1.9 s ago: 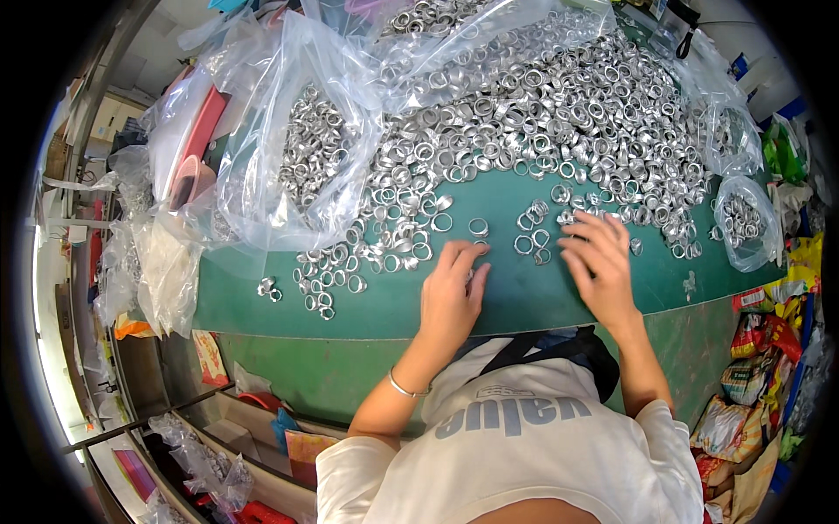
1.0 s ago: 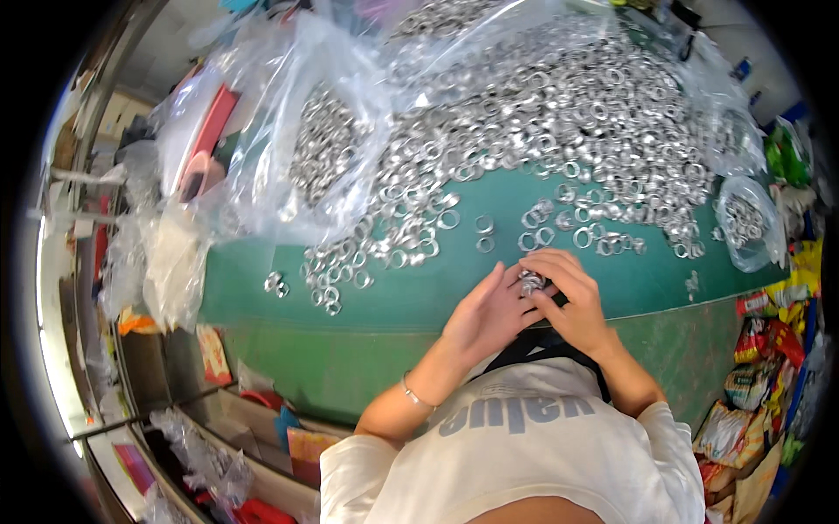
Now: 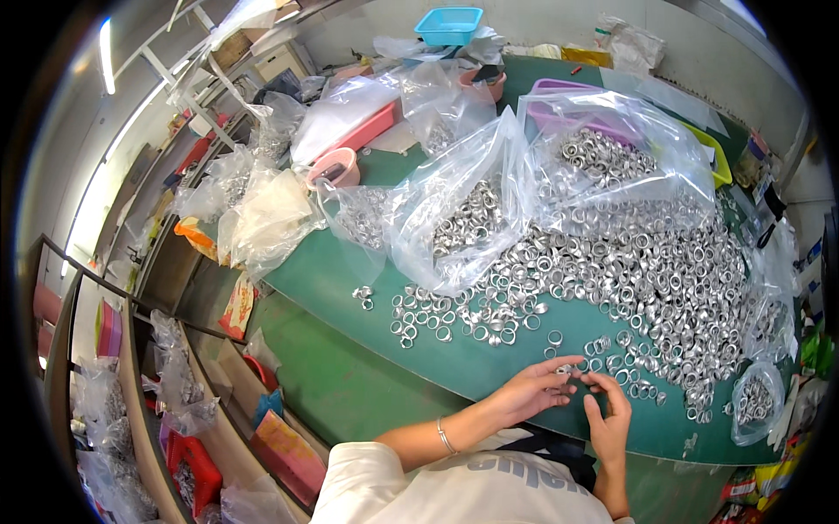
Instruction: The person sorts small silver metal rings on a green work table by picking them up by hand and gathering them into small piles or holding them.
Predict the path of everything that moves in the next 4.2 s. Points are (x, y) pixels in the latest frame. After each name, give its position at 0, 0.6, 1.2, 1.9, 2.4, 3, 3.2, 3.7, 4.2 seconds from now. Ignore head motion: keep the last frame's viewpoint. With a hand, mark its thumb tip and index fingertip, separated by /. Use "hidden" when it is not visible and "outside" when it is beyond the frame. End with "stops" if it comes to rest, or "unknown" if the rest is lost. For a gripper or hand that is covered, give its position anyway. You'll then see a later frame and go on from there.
handful of silver rings: (569, 372) (516, 291) hidden hidden hidden hidden hidden hidden hidden
left hand: (563, 375)/(579, 358) (525, 310)/(521, 270) (486, 240)/(504, 238) (559, 379)/(584, 350) (578, 367)/(597, 353) (569, 350)/(588, 329) (555, 361)/(574, 345) (558, 365)/(577, 350) (567, 364)/(592, 349)
right hand: (584, 399)/(588, 375) (580, 400)/(580, 385) (582, 398)/(581, 383) (645, 366)/(668, 345) (593, 373)/(618, 344) (606, 392)/(619, 367) (623, 390)/(637, 369) (616, 365)/(619, 350) (621, 385)/(626, 368)

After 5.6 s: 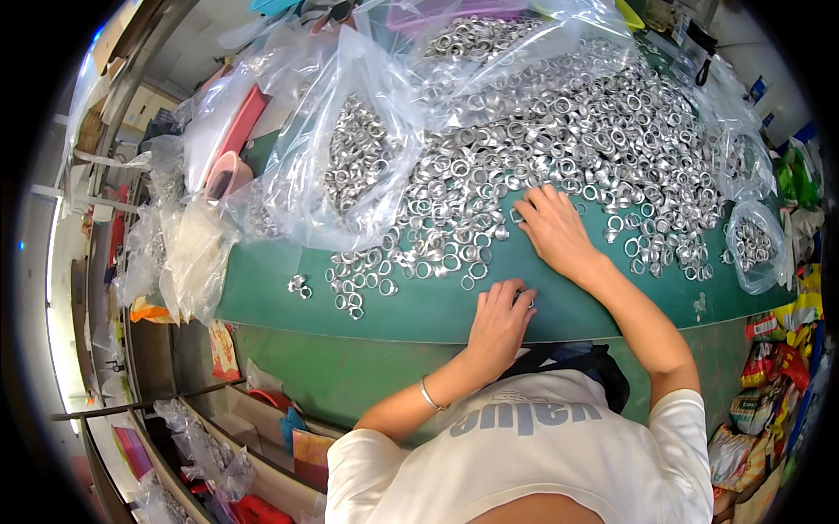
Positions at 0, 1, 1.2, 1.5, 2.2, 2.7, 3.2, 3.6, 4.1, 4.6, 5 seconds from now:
handful of silver rings: hidden hidden hidden hidden hidden hidden hidden (541, 289) (504, 312) (504, 353) (474, 376)
left hand: (530, 313)/(534, 290) (522, 326)/(538, 300) (519, 328)/(540, 301) (514, 328)/(535, 302) (533, 315)/(535, 286) (536, 316)/(524, 275) (543, 301)/(546, 277) (521, 317)/(525, 303) (502, 326)/(538, 333) (503, 337)/(520, 340) (479, 338)/(499, 371)
right hand: (523, 232)/(522, 214) (543, 248)/(535, 223) (494, 264)/(472, 241) (546, 227)/(541, 213) (506, 237)/(502, 221) (530, 246)/(528, 233) (558, 250)/(561, 242) (552, 291)/(550, 276) (511, 344)/(494, 302) (520, 350)/(510, 345) (530, 318)/(522, 318)

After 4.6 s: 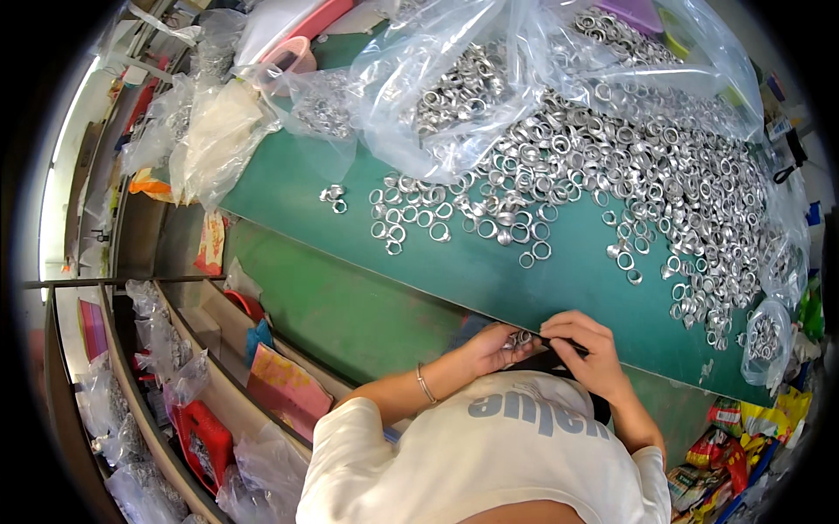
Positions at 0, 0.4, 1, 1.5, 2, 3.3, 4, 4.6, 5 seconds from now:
handful of silver rings: (516, 341) (493, 357) (565, 302) (660, 320) hidden hidden hidden hidden hidden
left hand: (521, 325)/(536, 333) (513, 320)/(519, 360) (567, 296)/(585, 276) (592, 339)/(613, 326) (572, 332)/(594, 317) (613, 301)/(648, 264) (558, 230)/(574, 217) (571, 250)/(596, 227) (558, 256)/(564, 238)
right hand: (551, 346)/(545, 338) (572, 318)/(564, 315) (601, 294)/(583, 266) (680, 306)/(675, 294) (768, 341)/(769, 318) (704, 322)/(726, 318) (600, 298)/(616, 265) (649, 274)/(667, 253) (632, 283)/(643, 271)

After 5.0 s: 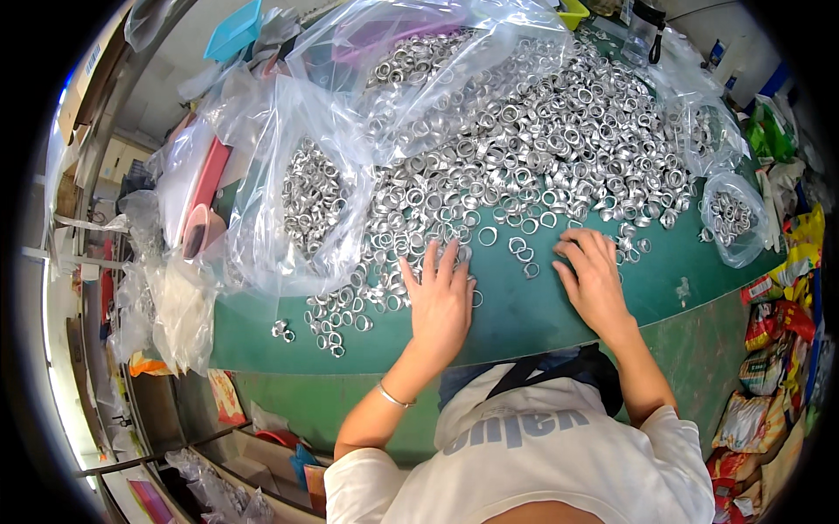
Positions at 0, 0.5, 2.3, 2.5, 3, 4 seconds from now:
left hand: (472, 285)/(469, 267) (505, 318)/(501, 277) (530, 335)/(527, 316) (535, 337)/(541, 309) (530, 334)/(540, 309) (540, 329)/(547, 305)
right hand: (554, 267)/(557, 250) (517, 305)/(515, 290) (543, 323)/(544, 312) (571, 292)/(571, 276) (595, 258)/(597, 241) (634, 283)/(639, 280)

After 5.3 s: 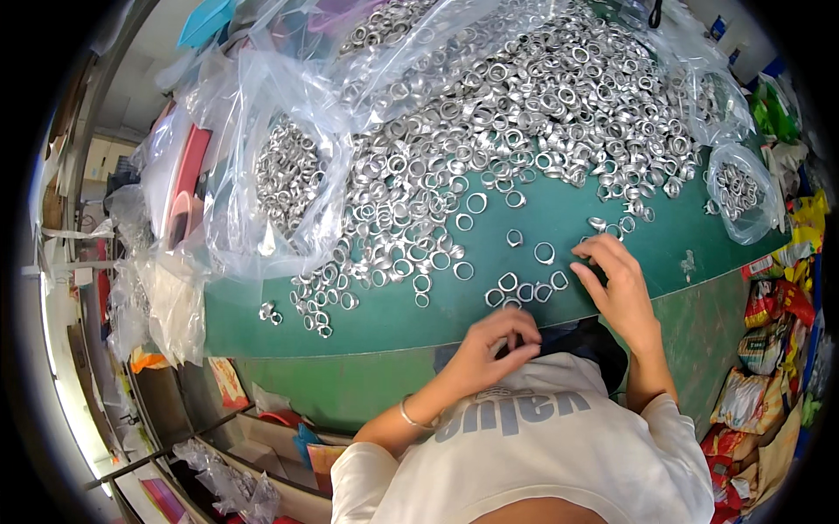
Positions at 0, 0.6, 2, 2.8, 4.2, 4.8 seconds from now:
handful of silver rings: (524, 291) (504, 312) (513, 339) (508, 338) (506, 352) (507, 346)
left hand: (533, 349)/(533, 338) (504, 318)/(542, 326) (510, 315)/(516, 312) (503, 309)/(510, 311) (508, 321)/(536, 338) (518, 323)/(524, 329)
right hand: (571, 273)/(576, 261) (515, 339)/(497, 307) (445, 276)/(417, 262) (476, 270)/(459, 231) (507, 342)/(497, 332) (466, 237)/(441, 214)

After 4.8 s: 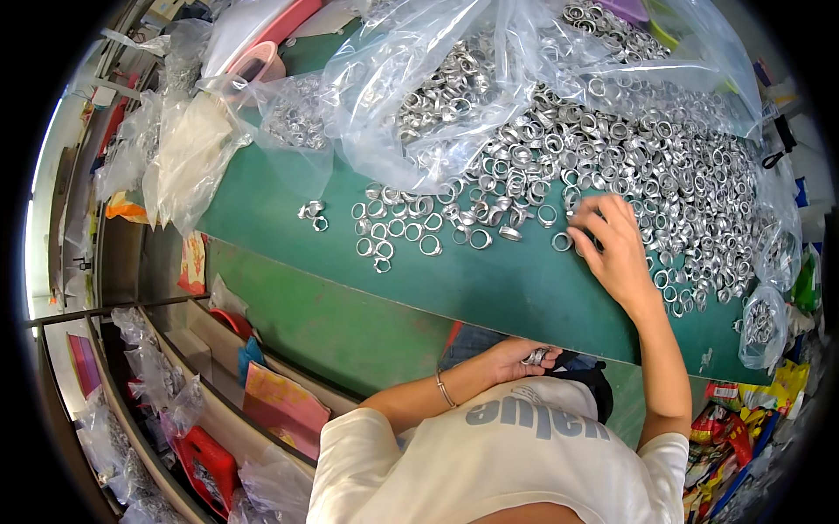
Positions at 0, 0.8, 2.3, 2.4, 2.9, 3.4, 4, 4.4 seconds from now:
handful of silver rings: (535, 356) (535, 353) (519, 360) stops
silver ring: hidden hidden (538, 226) (538, 226) (538, 226) (538, 226) (535, 313) hidden
left hand: (556, 339)/(557, 348) (557, 336)/(552, 345) (541, 350)/(546, 347) (542, 348)/(546, 347) (538, 341)/(539, 346) (539, 339)/(538, 345) (515, 309)/(549, 338) (520, 335)/(533, 341)
right hand: (569, 243)/(564, 212) (583, 241)/(580, 218) (550, 220)/(541, 193) (551, 223)/(539, 193) (555, 218)/(541, 184) (552, 273)/(551, 246) (528, 329)/(531, 287) (545, 354)/(540, 332)

